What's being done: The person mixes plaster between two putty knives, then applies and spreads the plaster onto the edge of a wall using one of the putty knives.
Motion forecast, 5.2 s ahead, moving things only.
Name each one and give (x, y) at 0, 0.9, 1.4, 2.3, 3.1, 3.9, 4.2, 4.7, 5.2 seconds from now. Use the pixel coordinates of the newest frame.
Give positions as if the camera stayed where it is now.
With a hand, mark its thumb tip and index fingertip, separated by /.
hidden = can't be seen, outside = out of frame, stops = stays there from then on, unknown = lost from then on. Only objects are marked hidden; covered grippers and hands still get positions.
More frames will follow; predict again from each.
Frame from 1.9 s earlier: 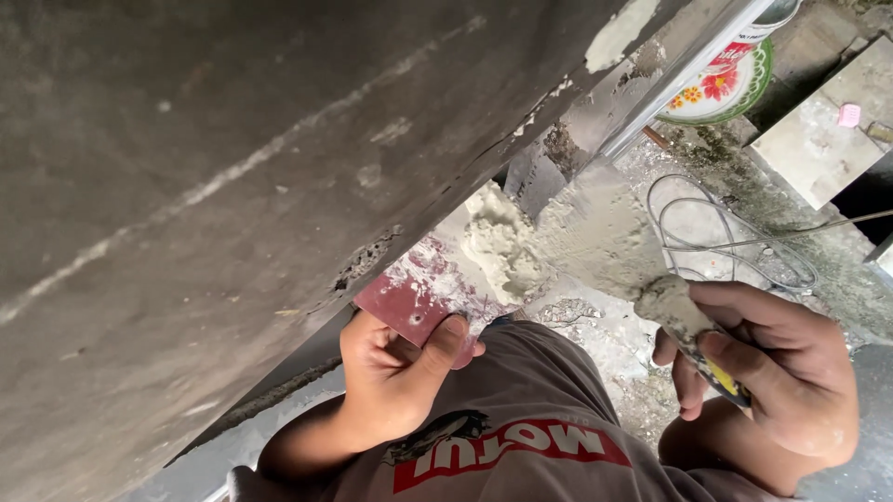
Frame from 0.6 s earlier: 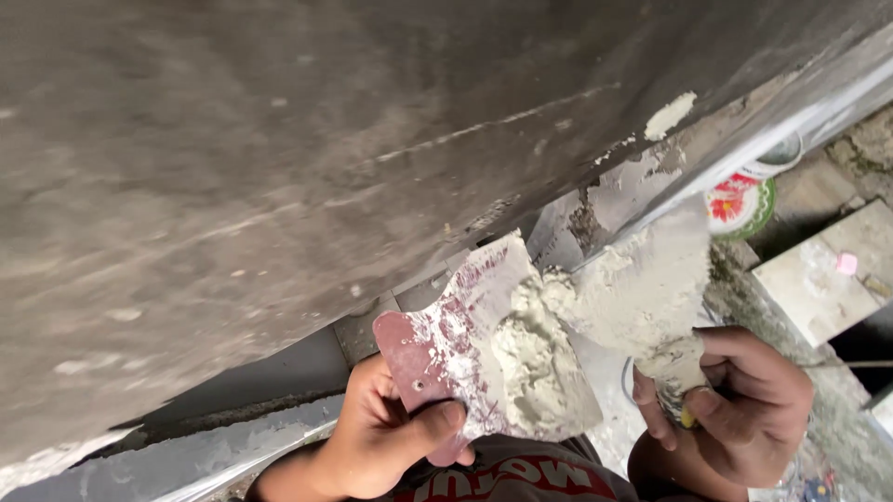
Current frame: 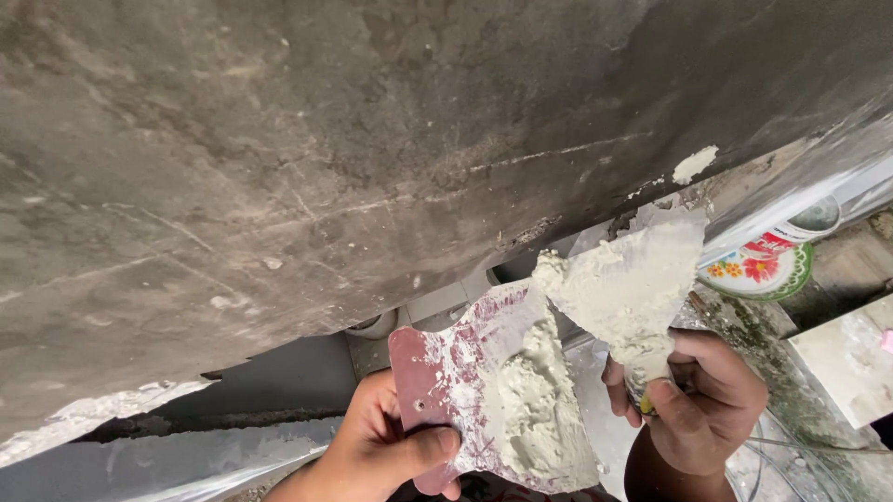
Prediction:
red plastic putty scraper: (486, 390) (447, 352) (411, 372) (436, 389) (465, 397) (457, 387) (442, 390) (425, 396) (413, 402)
metal putty knife with yellow-black handle: (635, 300) (587, 302) (546, 266) (546, 270) (540, 273) (560, 275) (556, 271) (562, 276) (553, 269)
left hand: (451, 438)/(462, 417) (406, 402)/(441, 357) (365, 428)/(398, 386) (387, 449)/(407, 396) (422, 457)/(451, 414) (407, 451)/(439, 408) (393, 448)/(422, 401) (376, 459)/(394, 414) (364, 463)/(376, 398)
right hand: (659, 382)/(657, 335) (585, 317)/(635, 304) (571, 290)/(580, 293) (563, 295)/(572, 297) (560, 297)/(568, 303) (573, 296)/(581, 303) (574, 293)/(577, 300) (582, 292)/(587, 302) (576, 291)/(579, 302)

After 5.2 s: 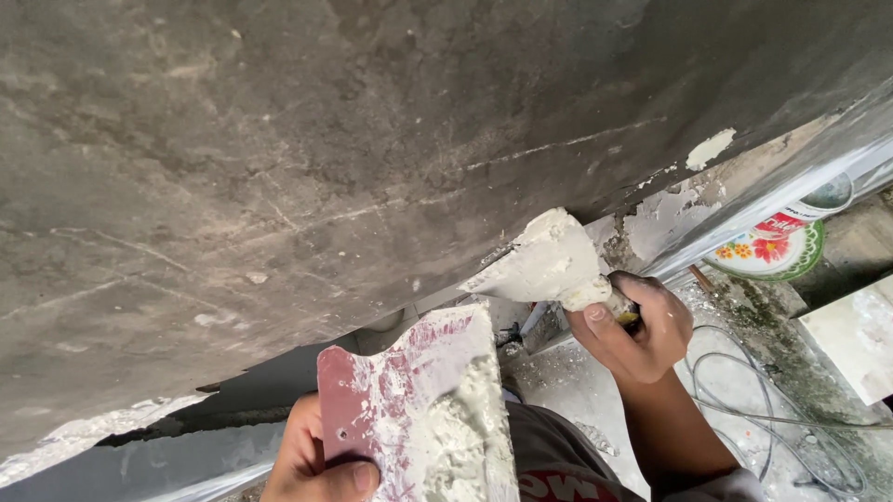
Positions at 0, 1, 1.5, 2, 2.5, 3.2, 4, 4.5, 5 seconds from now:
red plastic putty scraper: (416, 406) (413, 411) (432, 401) (451, 388) (528, 371) (526, 366) (520, 371) (527, 352) (537, 352)
metal putty knife with yellow-black handle: (561, 269) (605, 284) (616, 261) (657, 280) (707, 353) (614, 362) (664, 342) (707, 351) (677, 334)
left hand: (366, 468)/(378, 400) (360, 472)/(379, 405) (378, 459)/(389, 394) (396, 446)/(413, 387) (490, 411)/(503, 389) (476, 391)/(486, 370) (479, 402)/(489, 381) (510, 391)/(515, 395) (526, 401)/(533, 395)
right hand: (584, 290)/(588, 306) (608, 301)/(634, 313) (621, 281)/(642, 291) (642, 289)/(662, 292) (632, 331)/(624, 329) (614, 346)/(646, 334) (735, 378)/(682, 370) (804, 434)/(790, 389) (777, 414)/(739, 378)

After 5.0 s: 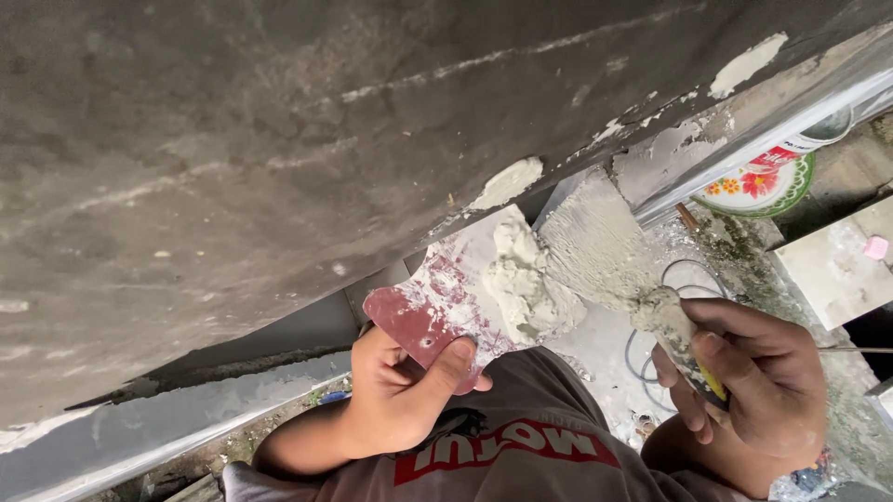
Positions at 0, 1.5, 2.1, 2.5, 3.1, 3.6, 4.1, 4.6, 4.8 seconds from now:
red plastic putty scraper: (467, 296) (438, 364) (400, 383) (373, 385) (338, 451) (355, 457) (347, 459) (320, 483) (332, 461)
metal putty knife with yellow-black handle: (621, 272) (613, 251) (586, 256) (469, 280) (431, 252) (423, 256) (404, 275) (386, 264) (385, 265)
left hand: (457, 345)/(464, 338) (396, 411)/(415, 375) (354, 437)/(373, 392) (331, 437)/(345, 392) outside/(308, 468) outside/(318, 459) outside/(307, 468) outside outside/(295, 487)
right hand: (711, 342)/(679, 311) (636, 308)/(603, 274) (554, 277)/(556, 236) (499, 253)/(513, 278) (490, 244)/(472, 264) (476, 245)/(458, 269) (455, 259)/(442, 281) (450, 254)/(430, 277) (437, 254)/(424, 282)

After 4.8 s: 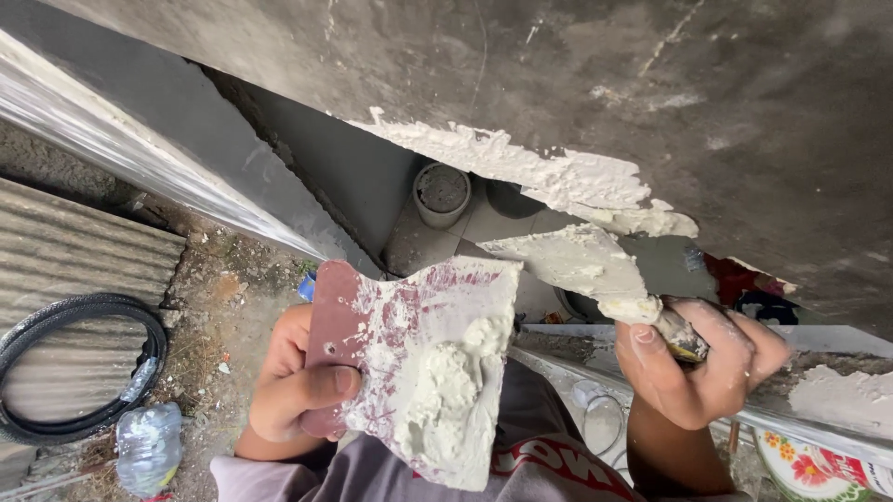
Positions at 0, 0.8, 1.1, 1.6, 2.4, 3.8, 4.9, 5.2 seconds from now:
red plastic putty scraper: (414, 363) (416, 374) (411, 379) (393, 384) (380, 379) (377, 376) (369, 376) (344, 375)
metal putty knife with yellow-black handle: (593, 272) (600, 288) (629, 271) (600, 261) (579, 261) (606, 286) (592, 307) (562, 269)
left hand: (340, 382)/(370, 353) (330, 399)/(370, 346) (335, 419)/(369, 357) (317, 431)/(360, 342) (300, 421)/(338, 327) (298, 412)/(336, 321) (282, 412)/(323, 315) (261, 412)/(274, 301)
right hand: (635, 303)/(631, 317) (634, 299)/(637, 318) (645, 289)/(645, 318) (627, 292)/(626, 308) (608, 286)/(604, 302) (621, 309)/(635, 332) (621, 316)/(637, 332) (615, 308)/(615, 314)

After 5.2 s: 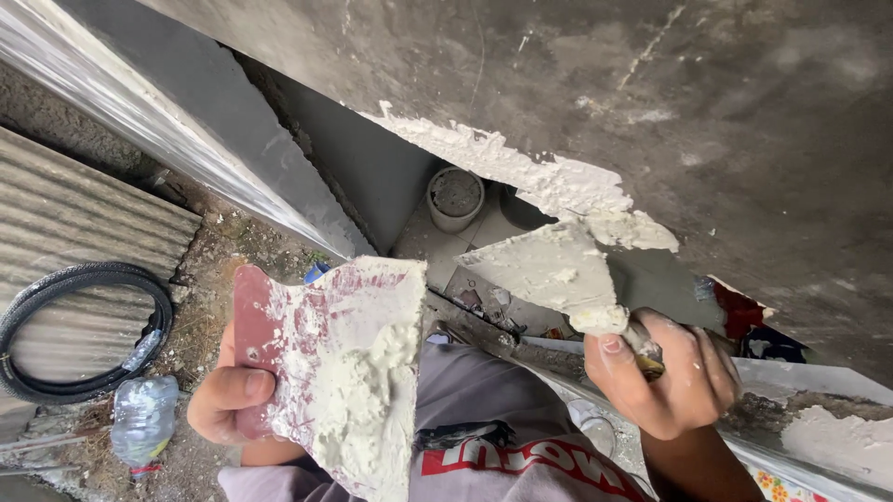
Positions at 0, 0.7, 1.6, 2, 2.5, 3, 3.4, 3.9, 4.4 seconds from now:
red plastic putty scraper: (332, 363) (323, 364) (330, 347) (336, 341) (336, 340) (331, 292) (327, 300) (330, 300) (352, 306)
metal putty knife with yellow-black handle: (562, 276) (557, 259) (573, 255) (571, 242) (552, 264) (559, 354) (511, 307) (501, 305) (488, 303)
left hand: (245, 391)/(268, 281) (241, 393)/(261, 287) (243, 374)/(296, 300) (248, 364)/(303, 285) (244, 362)/(296, 269) (272, 340)/(303, 309) (284, 353)/(296, 327) (294, 355)/(302, 330) (324, 354)/(327, 357)
right hand: (612, 321)/(612, 326) (598, 319)/(592, 316) (609, 306)/(604, 315) (607, 307)/(599, 312) (597, 308)/(587, 315) (561, 386)/(549, 330) (567, 371)/(537, 353) (560, 365)/(522, 357) (546, 357)/(513, 351)

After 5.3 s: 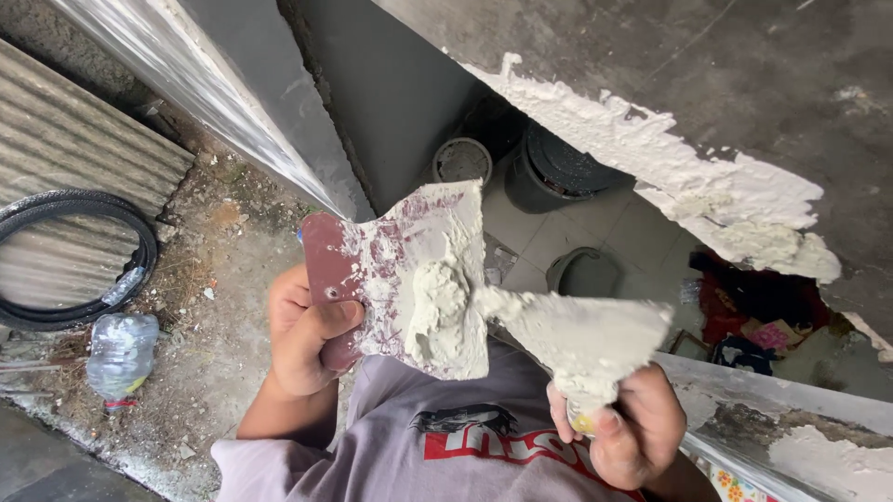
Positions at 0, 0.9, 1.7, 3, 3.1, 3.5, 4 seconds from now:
red plastic putty scraper: (398, 283) (443, 309) (405, 312) (441, 305) (436, 301) (432, 309) (418, 298)
metal putty knife with yellow-black handle: (589, 346) (674, 305) (672, 295) (576, 367) (584, 382) (632, 326) (558, 304)
left hand: (347, 310)/(370, 285) (367, 322)/(425, 279) (322, 315)/(393, 265) (349, 307)/(413, 270) (345, 305)/(403, 271) (344, 312)/(404, 273) (337, 311)/(379, 274)
right hand: (613, 409)/(591, 355) (688, 361)/(733, 370) (664, 354)/(718, 363) (624, 382)/(645, 364) (624, 414)/(654, 375) (657, 380)/(619, 354) (617, 346)/(563, 353)

